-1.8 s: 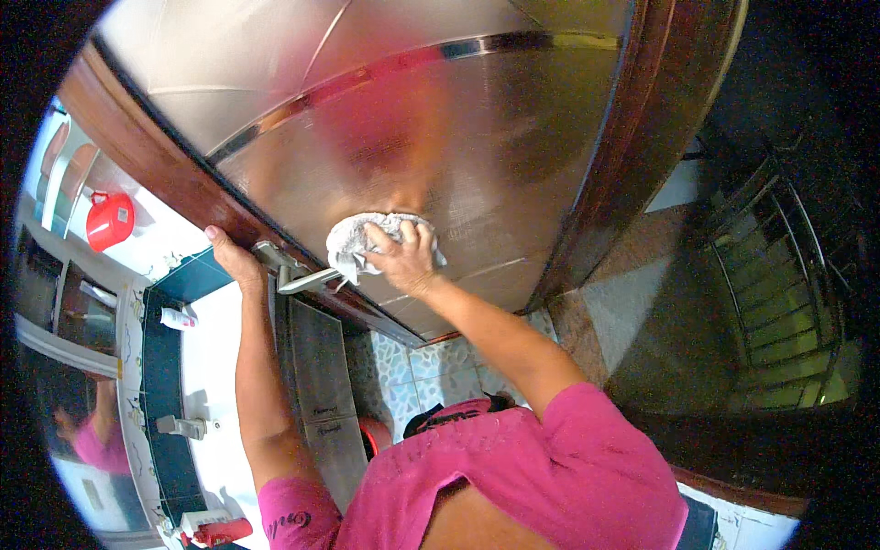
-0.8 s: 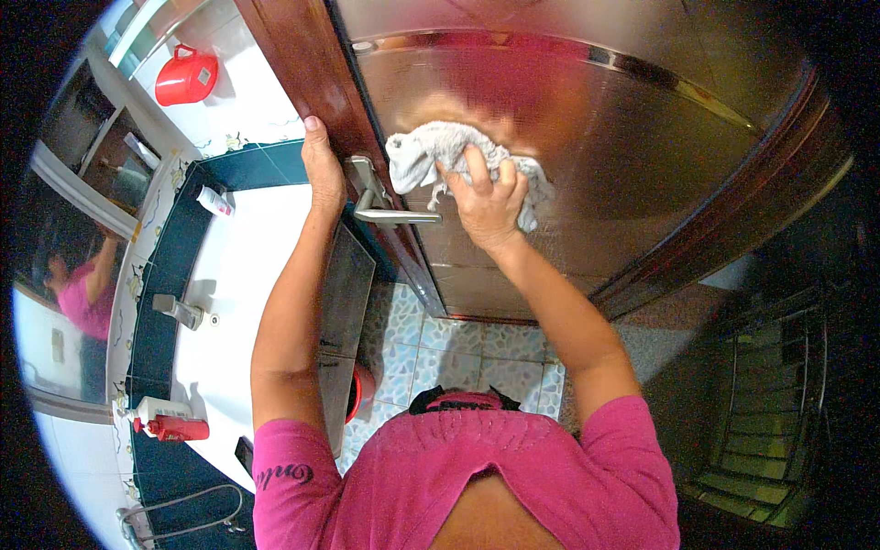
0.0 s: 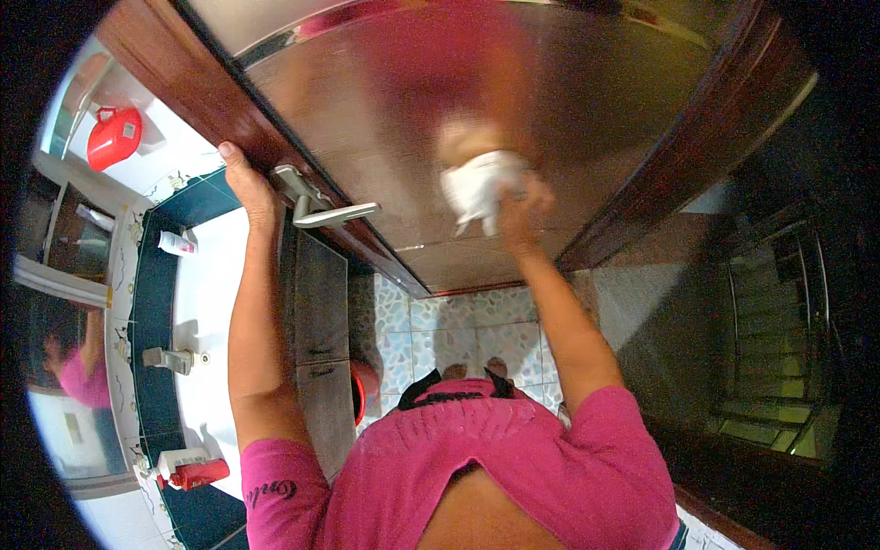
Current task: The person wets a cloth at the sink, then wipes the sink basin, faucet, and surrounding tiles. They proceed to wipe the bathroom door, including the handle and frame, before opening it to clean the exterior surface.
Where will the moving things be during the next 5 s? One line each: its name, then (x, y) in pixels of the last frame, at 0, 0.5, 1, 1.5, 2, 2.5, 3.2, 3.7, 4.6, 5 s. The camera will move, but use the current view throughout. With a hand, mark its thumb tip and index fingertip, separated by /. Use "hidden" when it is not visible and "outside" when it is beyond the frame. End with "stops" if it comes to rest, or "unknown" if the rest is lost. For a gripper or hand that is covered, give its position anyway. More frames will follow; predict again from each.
white cleaning cloth: (481, 186) (469, 204) (505, 211) (461, 232) (488, 229) (400, 226) (570, 229) (400, 264) (394, 251) (409, 80)
wood-framed frosted glass door: (447, 82) (419, 93) (434, 92) (415, 100) (417, 96) (407, 97) (417, 104) (430, 99) (439, 56) (492, 9)
left hand: (220, 146)/(249, 127) (205, 159)/(233, 137) (210, 152)/(234, 132) (206, 158)/(230, 136) (208, 159)/(229, 138) (207, 158)/(230, 141) (204, 166)/(225, 142) (209, 162)/(239, 143) (232, 151)/(264, 150) (260, 137)/(283, 148)
right hand: (499, 189)/(522, 175) (451, 210)/(487, 201) (517, 214)/(546, 206) (462, 216)/(470, 214) (524, 201)/(510, 196) (414, 202)/(408, 200) (582, 215)/(578, 213) (414, 242)/(405, 239) (426, 218)/(397, 221) (347, 135)/(403, 52)

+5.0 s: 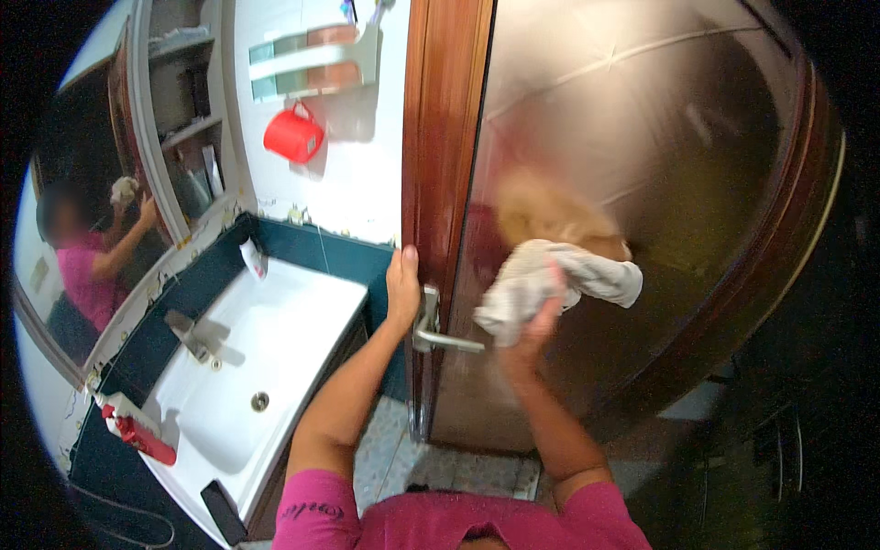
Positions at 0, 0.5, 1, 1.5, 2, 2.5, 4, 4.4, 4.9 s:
white cleaning cloth: (550, 280) (464, 58) (420, 36) (637, 304) (724, 285) (809, 107) (666, 348) (593, 400) (475, 409)
wood-framed frosted glass door: (598, 241) (599, 210) (543, 210) (554, 229) (539, 218) (518, 221) (529, 255) (510, 253) (504, 264)
left hand: (410, 247)/(414, 264) (397, 262)/(404, 270) (368, 265)/(383, 268) (367, 257)/(385, 248) (346, 263)/(369, 254) (340, 281)/(361, 269) (350, 253)/(352, 248) (343, 250)/(340, 240) (351, 251)/(346, 233)
right hand: (502, 295)/(551, 259) (461, 48)/(488, 19) (431, 37)/outside (628, 291)/(639, 274) (709, 258)/(725, 234) unknown

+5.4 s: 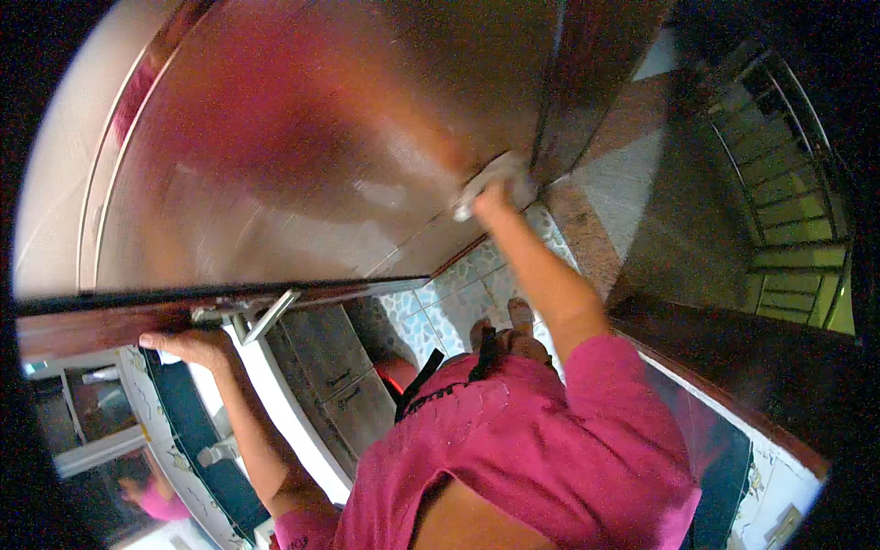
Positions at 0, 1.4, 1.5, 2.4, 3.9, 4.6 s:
white cleaning cloth: (492, 181) (417, 243) (447, 240) (591, 298) (620, 333) (584, 362)
wood-framed frosted glass door: (261, 131) (272, 133) (276, 134) (331, 87) (342, 173) (342, 173)
left hand: (139, 340)/(140, 304) (150, 304)/(171, 256) (155, 296)/(174, 254) (150, 261)/(170, 237) (544, 377)/(544, 361) (560, 347)/(582, 327)
right hand: (498, 165)/(479, 156) (450, 192)/(408, 194) (483, 199)/(444, 188) (656, 284)/(627, 255) (627, 339)/(643, 316) (594, 369)/(598, 334)

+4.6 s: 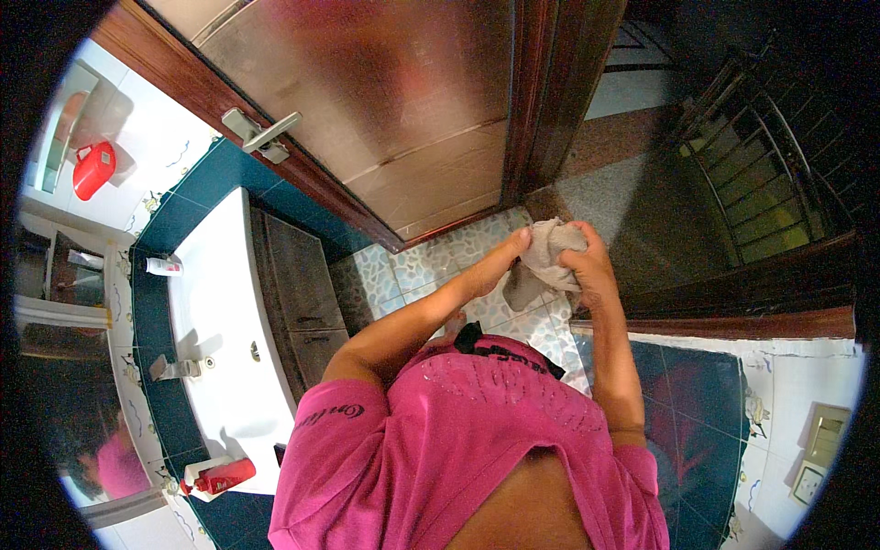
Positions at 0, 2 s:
right hand: (559, 257)/(560, 228) (782, 393)/(788, 387)

